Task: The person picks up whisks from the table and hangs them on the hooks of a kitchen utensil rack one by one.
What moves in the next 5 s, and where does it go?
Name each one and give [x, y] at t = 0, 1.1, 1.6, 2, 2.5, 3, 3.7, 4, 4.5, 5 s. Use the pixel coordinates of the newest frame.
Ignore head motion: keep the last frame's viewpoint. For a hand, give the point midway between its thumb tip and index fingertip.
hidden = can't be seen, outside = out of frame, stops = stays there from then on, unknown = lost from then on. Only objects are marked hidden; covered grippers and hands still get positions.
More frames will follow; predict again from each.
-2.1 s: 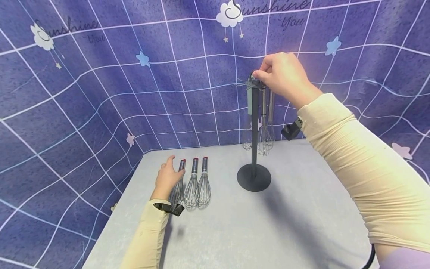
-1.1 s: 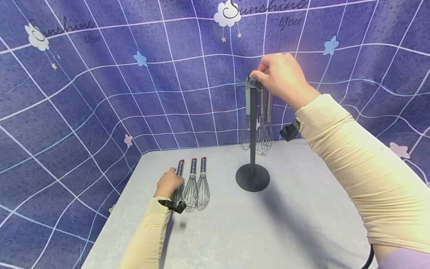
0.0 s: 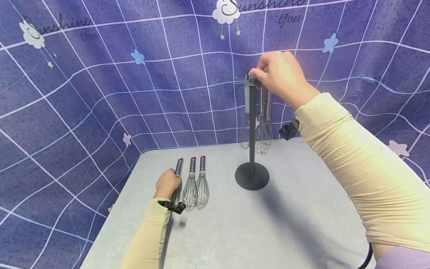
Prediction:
steel whisk with red cap: [177, 181] [178, 164] [179, 159] [180, 155] [181, 151] [184, 147] [187, 142] [190, 137] [194, 135] [199, 131]
left hand: [172, 178] [174, 158] [176, 153] [177, 148] [179, 144] [182, 140] [186, 135] [188, 130] [192, 127] [197, 124]

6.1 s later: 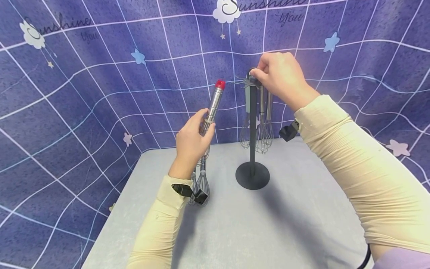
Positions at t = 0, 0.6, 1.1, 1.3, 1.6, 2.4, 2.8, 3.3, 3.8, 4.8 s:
steel whisk with red cap: [208, 123] [214, 121] [217, 121] [219, 122] [220, 121] [227, 122] [231, 121] [233, 120] [236, 119] [238, 118]
left hand: [206, 117] [211, 115] [214, 115] [215, 115] [217, 116] [223, 117] [227, 116] [229, 117] [233, 122] [236, 127]

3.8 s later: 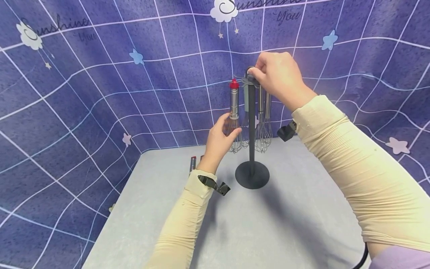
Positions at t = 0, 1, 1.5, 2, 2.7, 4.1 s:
left hand: [232, 121] [234, 126] [235, 129] [230, 134] [206, 144] [180, 169]

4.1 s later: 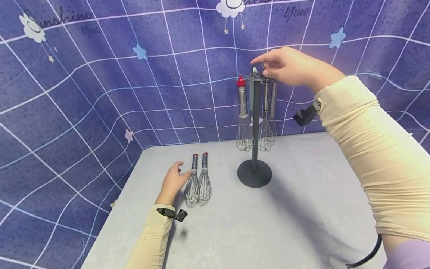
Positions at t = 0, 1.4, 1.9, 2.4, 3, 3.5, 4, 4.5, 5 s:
steel whisk with red cap: [193, 178] [193, 178] [194, 177] [193, 176] [187, 173] [184, 171] [183, 166] [184, 160] [184, 156]
left hand: [182, 166] [188, 172] [191, 174] [190, 173] [184, 172] [181, 169] [180, 164] [183, 156] [185, 150]

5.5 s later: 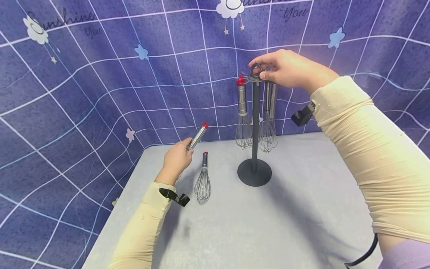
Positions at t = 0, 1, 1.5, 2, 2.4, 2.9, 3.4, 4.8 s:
steel whisk with red cap: [188, 150] [195, 139] [198, 134] [201, 130] [204, 127] [208, 123] [212, 120] [222, 121]
left hand: [188, 144] [194, 133] [197, 129] [200, 124] [204, 121] [207, 117] [212, 115] [221, 115]

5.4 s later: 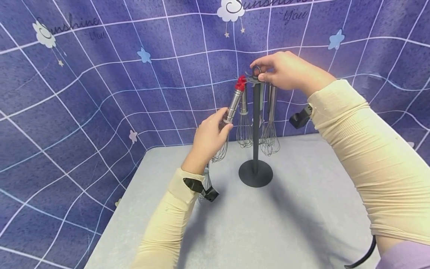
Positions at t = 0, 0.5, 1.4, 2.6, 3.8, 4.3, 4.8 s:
steel whisk with red cap: [227, 122] [233, 123] [241, 122] stops
left hand: [227, 118] [232, 118] [238, 117] [238, 120] [214, 133] [208, 142] [205, 150]

